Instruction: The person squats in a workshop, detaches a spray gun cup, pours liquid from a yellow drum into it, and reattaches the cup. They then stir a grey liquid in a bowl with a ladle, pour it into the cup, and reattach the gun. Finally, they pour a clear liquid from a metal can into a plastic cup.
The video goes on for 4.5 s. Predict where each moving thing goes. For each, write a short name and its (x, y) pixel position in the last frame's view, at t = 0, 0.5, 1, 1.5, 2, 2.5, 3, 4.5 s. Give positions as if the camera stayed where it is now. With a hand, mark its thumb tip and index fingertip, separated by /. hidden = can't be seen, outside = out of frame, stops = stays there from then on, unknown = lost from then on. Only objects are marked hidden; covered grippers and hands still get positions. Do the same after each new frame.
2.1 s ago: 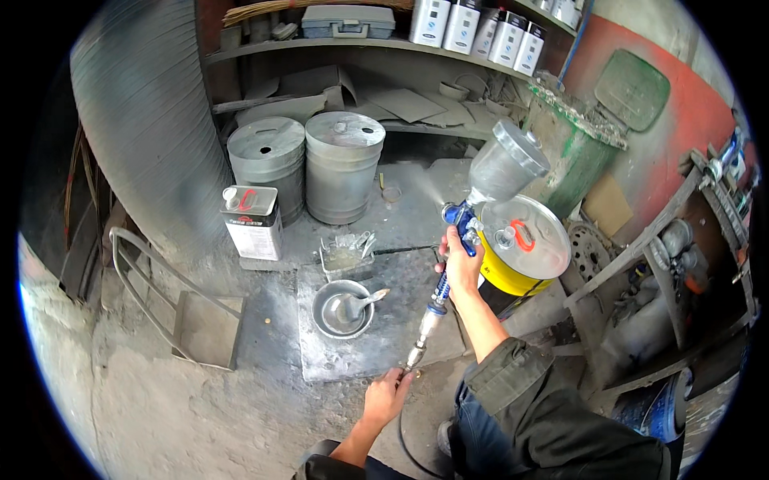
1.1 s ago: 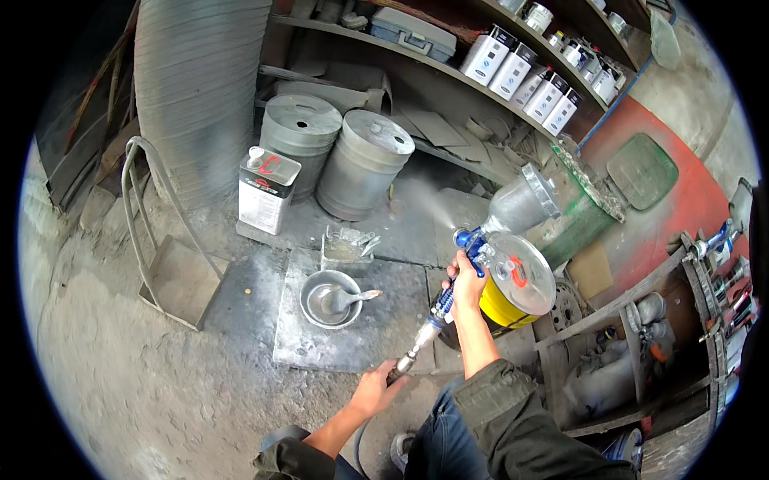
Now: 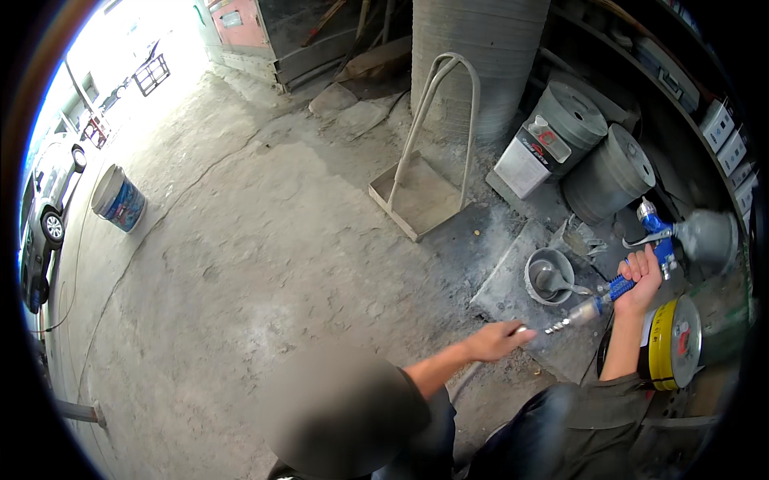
blue spray gun with grey cup: (658, 240) (567, 355) (501, 363) (465, 371) (465, 382) (471, 368) (485, 366) (669, 240)
round grey cup lid: (729, 241) (613, 306) (522, 308) (506, 338) (504, 362) (480, 352) (491, 344) (379, 322)
air hose with metal coupler: (466, 377) (356, 372) (357, 382) stops
left hand: (533, 331)/(518, 341) (340, 342)/(326, 335) (376, 320)/(373, 309) (482, 345)/(490, 325) (480, 379)/(503, 358) (456, 376)/(484, 334) (483, 366)/(473, 315) (380, 335)/(359, 297)
right hand: (649, 245)/(648, 268) (551, 369)/(553, 374) (495, 376)/(499, 379) (474, 393)/(470, 371) (475, 405)/(471, 378) (480, 394)/(482, 366) (488, 391)/(495, 366) (659, 261)/(668, 244)

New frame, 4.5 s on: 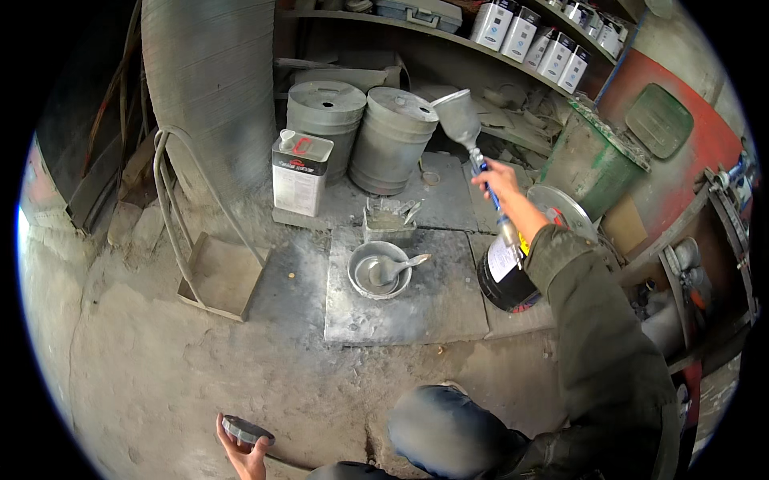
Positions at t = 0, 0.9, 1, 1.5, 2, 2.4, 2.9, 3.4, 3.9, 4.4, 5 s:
blue spray gun with grey cup: (476, 156) (467, 117) (468, 115) (465, 104) (446, 214) (347, 311) (297, 382) (327, 380) (346, 391) (354, 407) (358, 418)
round grey cup lid: (248, 430) (240, 453) (243, 453) (266, 447) (254, 397) stops
yellow and black drum: (519, 262) (519, 262) (519, 262) (519, 262) (519, 262) (519, 262) (519, 262) (539, 251) (523, 258) (475, 309) (462, 315)
left hand: (261, 437)/(222, 415) (266, 463)/(222, 451) (270, 461)/(225, 451) (265, 452)/(252, 446) (242, 404)/(247, 405) (344, 383)/(330, 367) (316, 410)/(316, 406) (334, 415)/(330, 416) (345, 432)/(340, 428) (350, 445)/(345, 438) (353, 456)/(348, 447)
right hand: (477, 181)/(478, 159) (478, 126)/(477, 117) (478, 121)/(477, 113) (472, 115)/(471, 103) (441, 230)/(442, 239) (333, 341)/(327, 334) (545, 221)/(541, 214) (562, 206)/(566, 215) (544, 221)/(546, 233) (444, 318)/(445, 339) (408, 352)/(408, 369)

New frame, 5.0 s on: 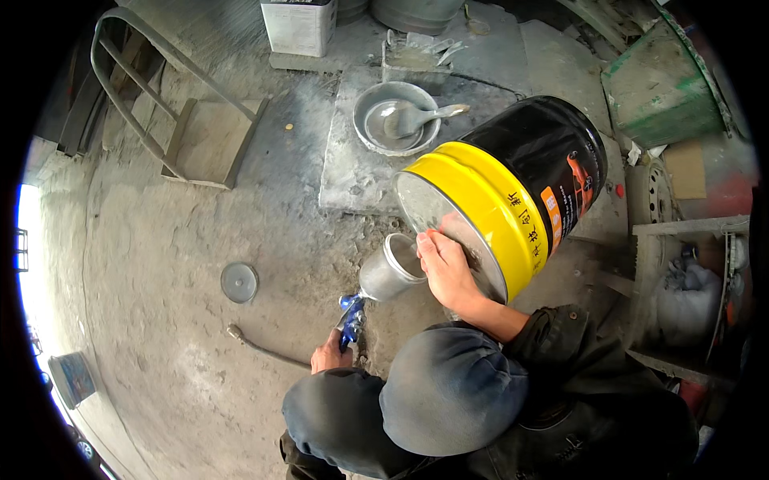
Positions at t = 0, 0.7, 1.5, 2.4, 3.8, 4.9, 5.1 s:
blue spray gun with grey cup: (356, 304) (357, 306) (381, 280) (318, 332) (308, 320) (304, 247) (306, 220)
round grey cup lid: (239, 283) (239, 283) (239, 283) (239, 283) (287, 306) (330, 142) (334, 103)
yellow and black drum: (502, 198) (501, 198) (557, 176) (612, 145) stops
left hand: (344, 350)/(340, 337) (346, 352)/(341, 339) (363, 324)/(360, 318) (327, 357)/(326, 356) (311, 355)/(304, 356) (329, 287)/(322, 280) (342, 289)/(319, 266)
right hand: (422, 235)/(419, 257) (418, 239)/(416, 259) (571, 148)/(569, 173) (625, 62)/(628, 43) (323, 333)/(250, 284) (324, 301)/(326, 263) (319, 243)/(317, 241)

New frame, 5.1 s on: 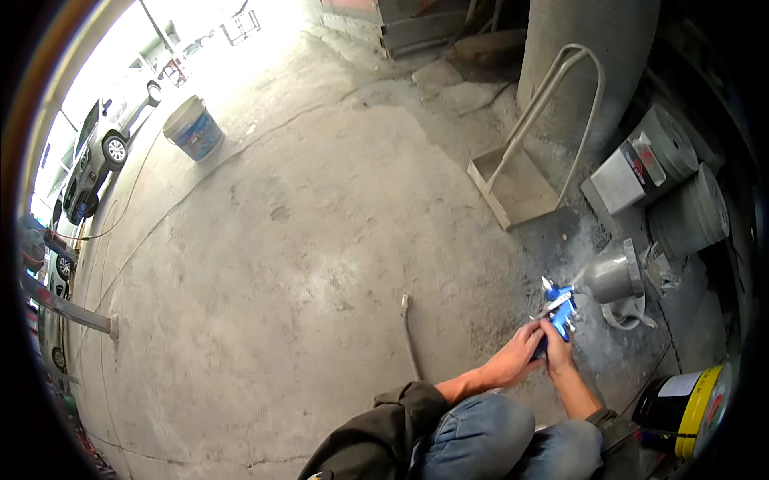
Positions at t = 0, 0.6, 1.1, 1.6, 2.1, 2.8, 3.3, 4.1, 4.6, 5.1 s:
blue spray gun with grey cup: (560, 305) (688, 344) (681, 351) (670, 349) (729, 268) (731, 235) (728, 292) (727, 331) (725, 326) (724, 322)
round grey cup lid: (634, 269) (731, 294) (720, 306) (711, 308) hidden hidden hidden hidden hidden hidden
air hose with metal coupler: (410, 342) (405, 342) (490, 377) (551, 388) (622, 350) (633, 340) (627, 366) (626, 377) stops
left hand: (538, 359)/(545, 335) (402, 311)/(395, 302) (517, 350)/(518, 346) (587, 334)/(579, 340) (627, 351)/(617, 348) (645, 341)/(627, 351) (631, 385)/(622, 374) (615, 393)/(616, 374) (615, 388)/(613, 375) (615, 387)/(613, 372)
right hand: (546, 323)/(542, 320) (677, 348)/(681, 359) (670, 356)/(672, 363) (659, 355)/(659, 359) (719, 270)/(721, 283) (721, 241)/(722, 256) (715, 297)/(715, 297) (718, 325)/(718, 327) (715, 322)/(714, 323) (713, 318)/(716, 318)

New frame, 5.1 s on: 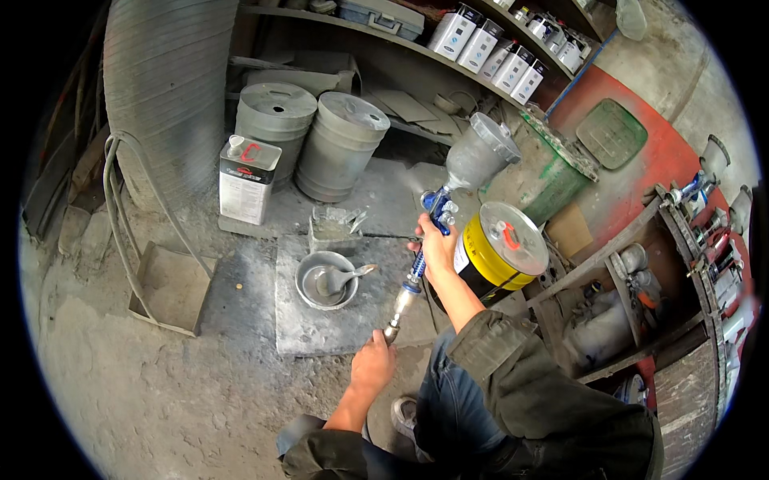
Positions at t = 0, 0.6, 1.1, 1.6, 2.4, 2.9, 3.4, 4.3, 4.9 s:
blue spray gun with grey cup: (439, 205) (444, 206) (446, 206) (447, 209) (417, 189) (406, 287) (378, 342) (360, 346) (368, 337)
round grey cup lid: (495, 137) (503, 138) (504, 138) (510, 168) (483, 119) (416, 213) (335, 289) (329, 313) (323, 314)
air hose with metal coupler: (389, 336) (391, 336) (393, 336) (381, 341) (318, 425) (304, 441) stops
left hand: (394, 347)/(379, 341) (397, 347)/(382, 341) (398, 348)/(384, 341) (402, 331)/(393, 320) (324, 341)/(320, 347) (195, 386)/(181, 378) (293, 271)/(282, 264) (347, 324)/(335, 287) (352, 323)/(308, 296)
right hand: (422, 216)/(426, 210) (428, 216)/(430, 214) (429, 217)/(431, 213) (442, 207)/(445, 224) (411, 210)/(424, 219) (405, 310)/(413, 312) (388, 358)/(378, 352) (377, 363)/(363, 343) (384, 356)/(372, 332)

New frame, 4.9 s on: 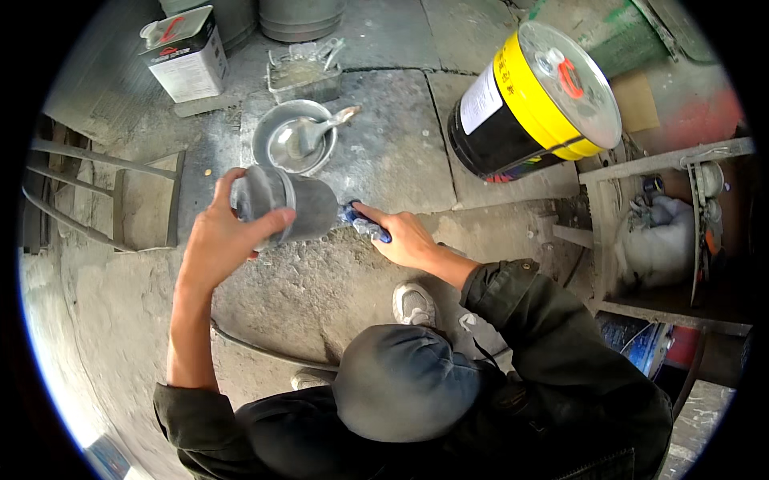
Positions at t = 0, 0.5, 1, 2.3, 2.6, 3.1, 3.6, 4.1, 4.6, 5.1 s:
blue spray gun with grey cup: (348, 215) (386, 185) (427, 141) (426, 139) (421, 134) stops
round grey cup lid: (256, 204) (227, 187) (227, 190) (250, 155) (245, 153) (240, 159) (248, 159) (275, 141) (281, 140) (286, 150)
left hand: (292, 215)/(243, 178) (236, 177)/(210, 173) (243, 185)/(210, 178) (230, 166)/(244, 173) (227, 166)/(240, 173) (224, 170)/(237, 180) (232, 168)/(241, 180) (269, 146)/(261, 151) (278, 154)/(268, 122) (272, 157)/(262, 125)
right hand: (377, 237)/(361, 204) (406, 219)/(400, 185) (444, 176)/(432, 140) (422, 170)/(427, 144) (349, 143)/(362, 129) (317, 112)/(325, 117) (312, 121)/(319, 122) (319, 127)/(321, 130) (321, 128)/(318, 131) (325, 129)/(327, 119)

